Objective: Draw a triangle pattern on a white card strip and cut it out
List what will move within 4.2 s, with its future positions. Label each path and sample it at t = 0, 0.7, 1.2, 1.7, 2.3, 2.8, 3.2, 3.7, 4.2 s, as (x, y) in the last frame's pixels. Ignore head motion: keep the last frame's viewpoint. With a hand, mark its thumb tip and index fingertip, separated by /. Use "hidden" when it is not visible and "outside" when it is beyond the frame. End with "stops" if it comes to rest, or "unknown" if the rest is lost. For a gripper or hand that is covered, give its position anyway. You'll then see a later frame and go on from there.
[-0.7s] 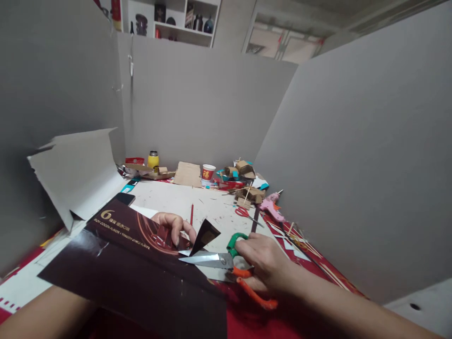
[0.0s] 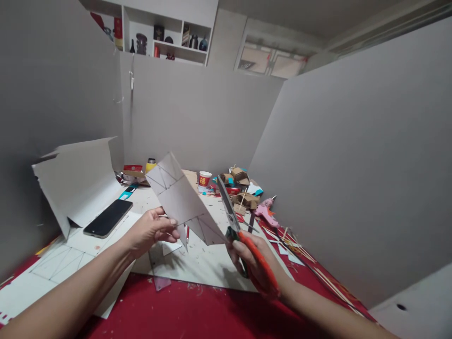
scissors with orange and green handles: (235, 229) (247, 215) (222, 264) (215, 259) (216, 259) (217, 260) (214, 259) (212, 260) (206, 259)
white and maroon card with drawn triangles: (181, 200) (171, 195) (161, 186) (165, 188) (164, 189) (165, 189) (168, 191) (165, 192) (163, 190)
left hand: (181, 222)/(179, 220) (179, 216)/(174, 220) (170, 209)/(161, 223) (174, 211)/(170, 223) (173, 212)/(169, 223) (176, 212)/(170, 220) (175, 211)/(168, 220) (173, 210)/(169, 222) (170, 210)/(167, 223)
right hand: (228, 240)/(237, 254) (236, 224)/(233, 234) (220, 290)/(229, 289) (209, 276)/(227, 281) (209, 277)/(227, 283) (209, 274)/(227, 281) (206, 276)/(224, 280) (206, 273)/(218, 276) (200, 274)/(211, 273)

